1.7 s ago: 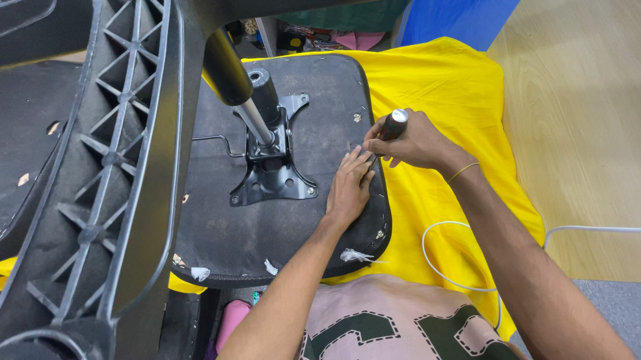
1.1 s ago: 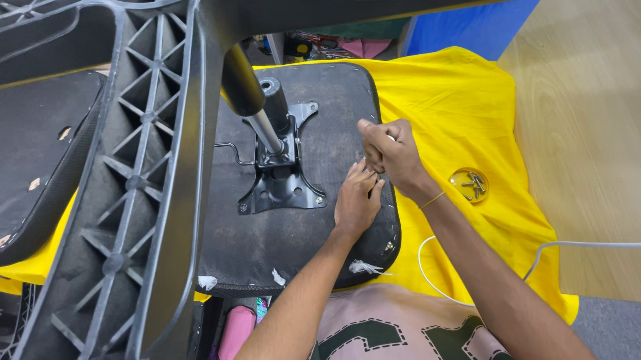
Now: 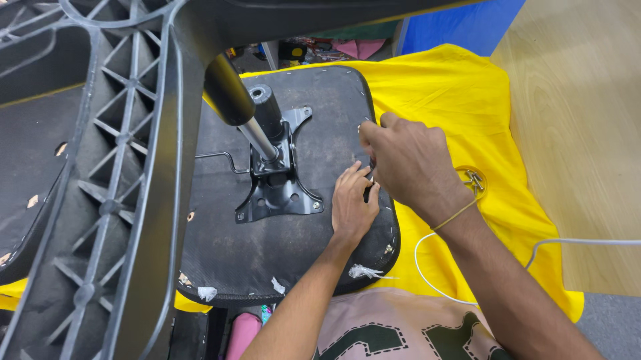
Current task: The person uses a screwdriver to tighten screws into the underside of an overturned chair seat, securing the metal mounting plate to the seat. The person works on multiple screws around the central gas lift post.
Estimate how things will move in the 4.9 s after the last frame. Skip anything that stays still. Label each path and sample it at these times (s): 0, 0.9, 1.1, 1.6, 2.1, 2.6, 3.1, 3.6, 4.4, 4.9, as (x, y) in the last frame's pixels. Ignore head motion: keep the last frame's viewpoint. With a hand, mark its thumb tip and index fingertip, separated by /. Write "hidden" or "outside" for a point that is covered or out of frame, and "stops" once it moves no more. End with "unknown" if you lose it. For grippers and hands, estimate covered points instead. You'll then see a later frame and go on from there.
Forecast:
black and red screwdriver: (374, 163) (388, 159) (386, 156) (380, 154) (390, 156) (386, 151) (392, 159) (394, 154) (374, 150) (382, 152)
right hand: (374, 154)/(376, 145) (379, 137)/(383, 135) (372, 133)/(360, 139) (368, 142)/(361, 129) (380, 121)/(377, 105) (400, 136)/(381, 117) (372, 123)/(394, 134) (384, 118)/(391, 146) (377, 141)/(372, 111) (365, 145)/(377, 115)

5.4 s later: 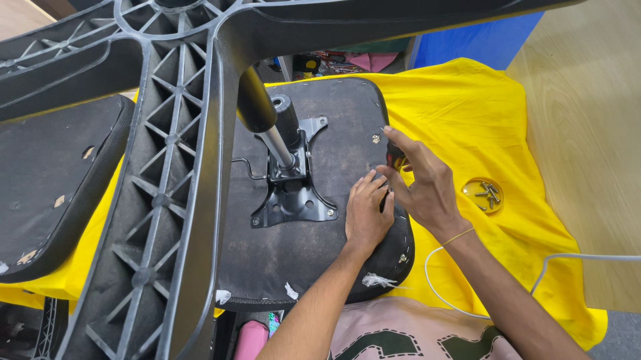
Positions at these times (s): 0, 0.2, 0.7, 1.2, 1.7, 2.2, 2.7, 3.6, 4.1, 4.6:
left hand: (390, 195)/(387, 187) (391, 196)/(388, 186) (390, 197)/(387, 187) (390, 196)/(388, 186) (390, 195)/(388, 185) (391, 196)/(388, 186) (390, 196)/(387, 186) (388, 196)/(387, 185) (390, 196)/(387, 186) (390, 215)/(383, 189)
right hand: (379, 169)/(388, 128) (385, 170)/(400, 130) (388, 174)/(399, 128) (391, 174)/(401, 126) (387, 177)/(401, 131) (387, 179)/(394, 132) (382, 179)/(393, 135) (386, 178)/(389, 133) (387, 177)/(394, 131) (380, 181)/(384, 140)

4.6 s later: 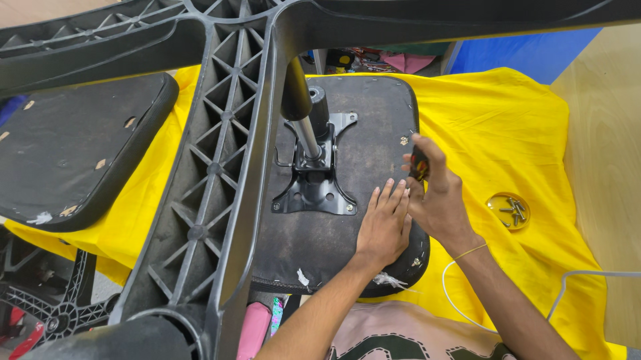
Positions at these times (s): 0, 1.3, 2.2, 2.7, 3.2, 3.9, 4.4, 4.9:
black and red screwdriver: (418, 166) (427, 164) (428, 163) (432, 164) (432, 166) (424, 164) stops
right hand: (406, 182)/(416, 140) (409, 179)/(437, 134) (407, 180)/(436, 134) (409, 179)/(441, 132) (415, 183)/(440, 137) (411, 183)/(433, 136) stops

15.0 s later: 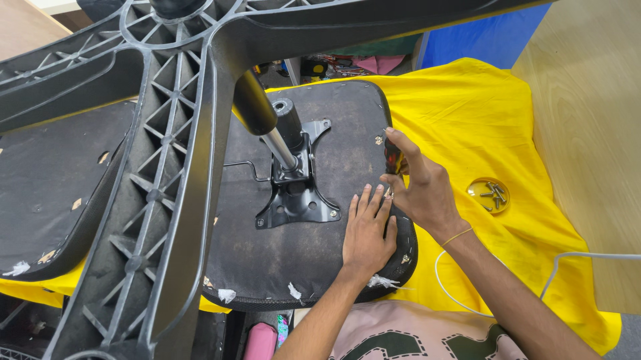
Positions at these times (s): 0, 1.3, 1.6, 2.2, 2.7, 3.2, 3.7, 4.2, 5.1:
right hand: (385, 179)/(393, 132) (387, 171)/(392, 130) (388, 161)/(396, 130) (383, 156)/(391, 134) (394, 161)/(396, 141) (397, 156)/(386, 141) (399, 153)/(390, 138) (386, 152)/(390, 139) (404, 149)/(395, 136)

